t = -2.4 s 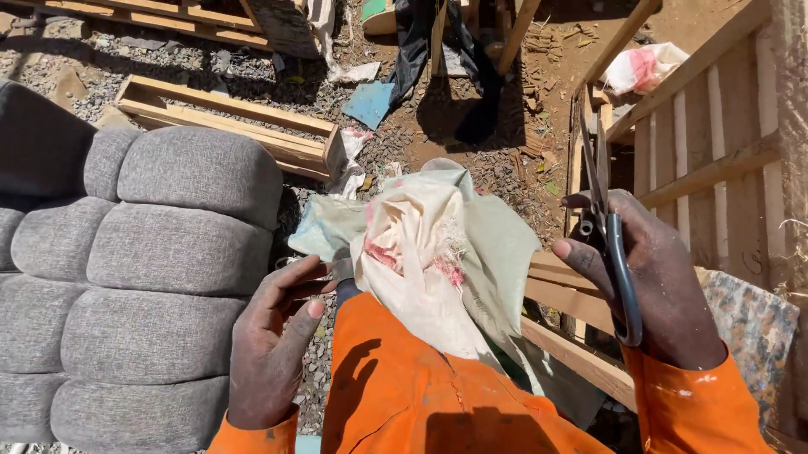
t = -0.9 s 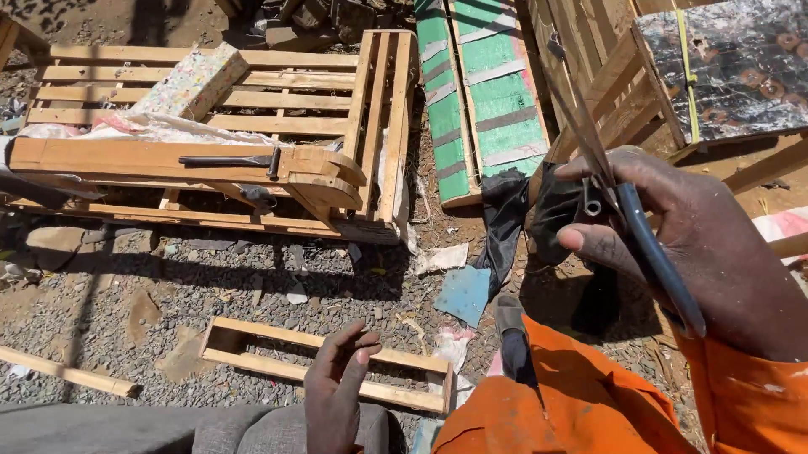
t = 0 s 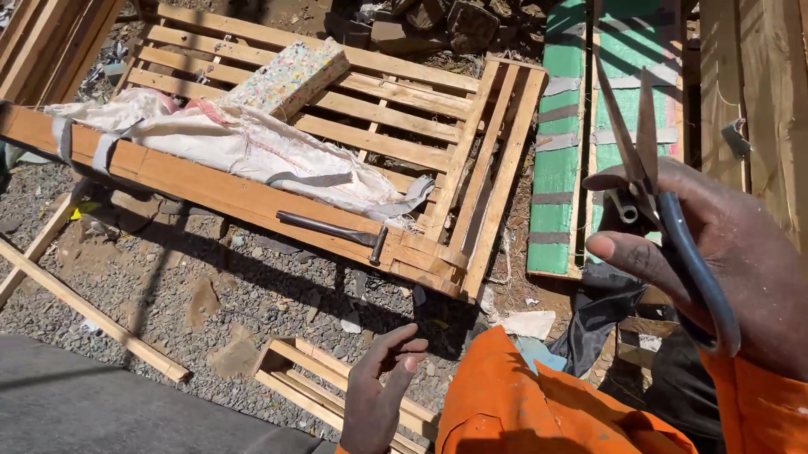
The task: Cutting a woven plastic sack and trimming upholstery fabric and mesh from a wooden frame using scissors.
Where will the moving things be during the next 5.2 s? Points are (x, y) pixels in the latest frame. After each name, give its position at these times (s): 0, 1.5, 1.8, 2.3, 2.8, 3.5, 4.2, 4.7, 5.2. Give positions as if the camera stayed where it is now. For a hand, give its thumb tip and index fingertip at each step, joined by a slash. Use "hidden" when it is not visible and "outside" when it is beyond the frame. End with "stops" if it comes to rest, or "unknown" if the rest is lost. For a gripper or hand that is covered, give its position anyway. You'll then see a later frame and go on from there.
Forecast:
large scissors with dark blue handles: (662, 208) outside (439, 52) (390, 168) (379, 176) (387, 176) (392, 196) (439, 163) (533, 188)
white woven sack with red stitching: (252, 146) (252, 146) (252, 146) (252, 146) (280, 144) (288, 141) (314, 169) stops
left hand: (414, 352)/(415, 325) (339, 146)/(335, 137) (283, 185)/(277, 172) (260, 167)/(266, 165) (258, 171)/(266, 169) (263, 166)/(271, 169) (264, 178)/(270, 182) (262, 185)/(270, 190) unknown
right hand: (590, 245)/(598, 172) (430, 16)/(453, 14) (435, 66)/(427, 57) (380, 172)/(388, 174) (372, 175)/(380, 171) (382, 178)/(380, 165) (392, 197)/(392, 194) (438, 169)/(439, 161) (517, 195)/(531, 173)

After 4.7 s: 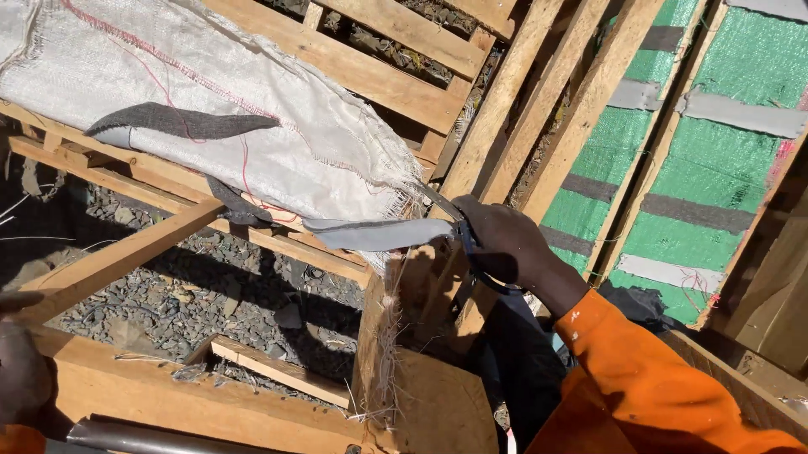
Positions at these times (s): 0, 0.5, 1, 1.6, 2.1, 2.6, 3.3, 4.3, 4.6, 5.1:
large scissors with dark blue handles: (462, 230) outside outside hidden hidden hidden outside outside hidden outside
right hand: (461, 249)/(461, 221) outside/(710, 422) outside unknown

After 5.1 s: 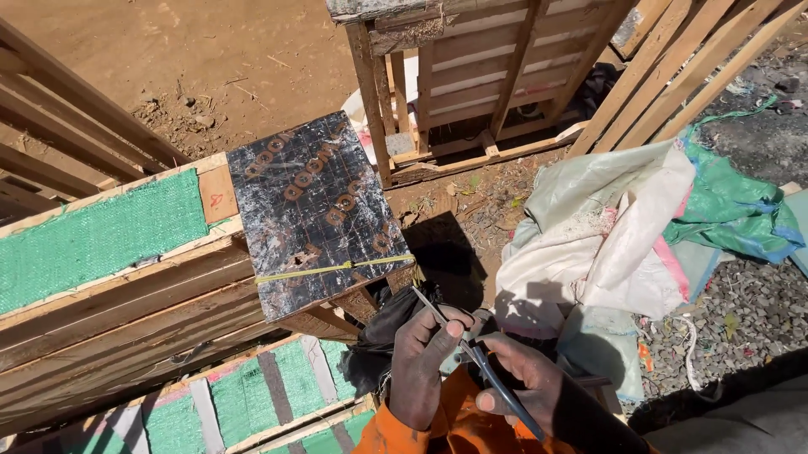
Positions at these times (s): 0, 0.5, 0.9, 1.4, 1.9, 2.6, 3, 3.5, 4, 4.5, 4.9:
large scissors with dark blue handles: (467, 347) (531, 245) (717, 109) (708, 172) (791, 105) (768, 52) (804, 64) outside outside outside outside
left hand: (460, 320)/(477, 322) (530, 194)/(522, 197) (636, 116)/(621, 129) (640, 96)/(625, 105) (649, 57)/(640, 72) outside outside outside outside outside outside
right hand: (480, 392)/(461, 341) (538, 246)/(523, 246) (702, 126)/(687, 115) (701, 170)/(683, 170) (772, 107)/(760, 116) (759, 52)/(750, 56) (765, 61)/(786, 59) outside outside outside outside

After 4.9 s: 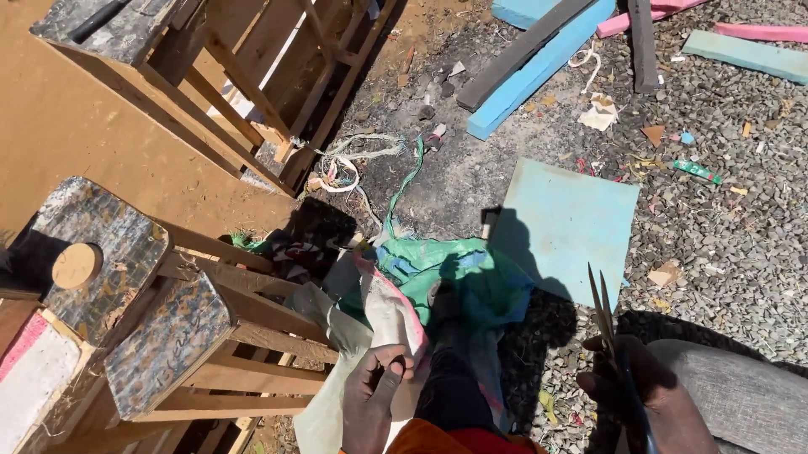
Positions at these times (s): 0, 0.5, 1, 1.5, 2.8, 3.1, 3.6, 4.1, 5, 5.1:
large scissors with dark blue handles: (615, 356) (557, 66) outside outside outside outside outside outside outside outside
left hand: (398, 357)/(406, 347) (394, 74)/(403, 85) outside outside outside outside outside outside outside outside
right hand: (580, 375)/(589, 348) (530, 95)/(532, 77) outside outside outside outside outside outside outside outside

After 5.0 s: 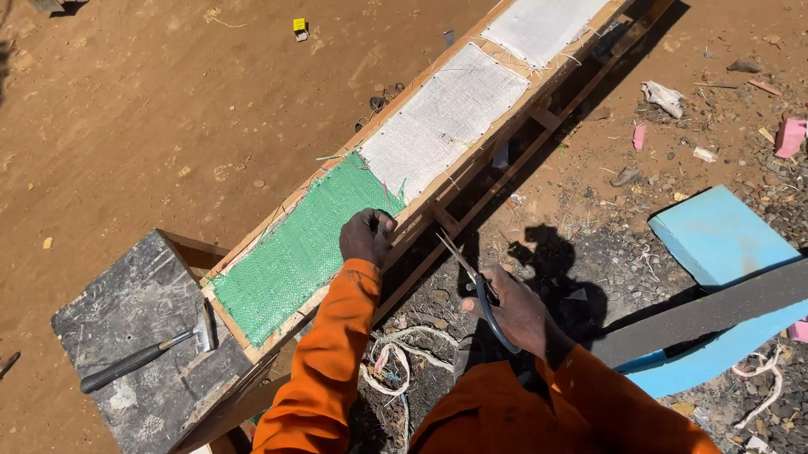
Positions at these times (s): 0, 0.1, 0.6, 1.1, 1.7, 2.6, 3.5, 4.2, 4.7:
large scissors with dark blue handles: (477, 277) (476, 271) (434, 234) (419, 215) (422, 169) (420, 137) (397, 105) (368, 125) (360, 134)
left hand: (391, 224)/(386, 226) (383, 217)/(382, 220) (370, 232)/(370, 232) (352, 203)/(351, 203) (383, 188)/(382, 185) (338, 158)/(338, 157) (352, 168)/(336, 163) (326, 153)/(325, 151) (295, 208)/(289, 205)
right hand: (461, 294)/(480, 271) (459, 289)/(480, 265) (437, 266)/(441, 218) (433, 227)/(424, 202) (437, 191)/(427, 158) (423, 161)/(424, 128) (420, 122)/(401, 99) (384, 135)/(362, 125) (379, 143)/(362, 130)

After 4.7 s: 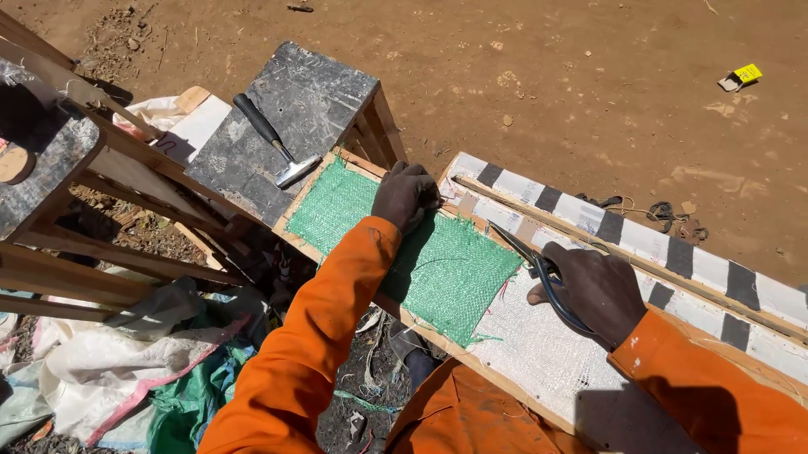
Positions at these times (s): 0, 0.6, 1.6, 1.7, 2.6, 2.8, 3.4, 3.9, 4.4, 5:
large scissors with dark blue handles: (537, 261) (529, 253) (483, 231) (481, 229) (403, 190) (399, 184) (378, 173) (390, 176) (364, 167) (372, 165)
left hand: (433, 203)/(434, 197) (468, 220)/(462, 218) (439, 186)/(437, 179) (431, 194)/(432, 174) (386, 147)/(381, 149) (362, 142)/(360, 133) (323, 179)/(317, 155) (344, 152)/(342, 150) (336, 162)/(336, 160) (285, 171)/(277, 151)
right hand: (528, 291)/(546, 260) (516, 286)/(541, 244) (473, 266)/(495, 222) (474, 256)/(493, 225) (391, 220)/(421, 191) (392, 204)/(416, 191) (365, 204)/(398, 174) (374, 203)/(407, 176) (353, 197)/(380, 167) (361, 197)/(392, 168)

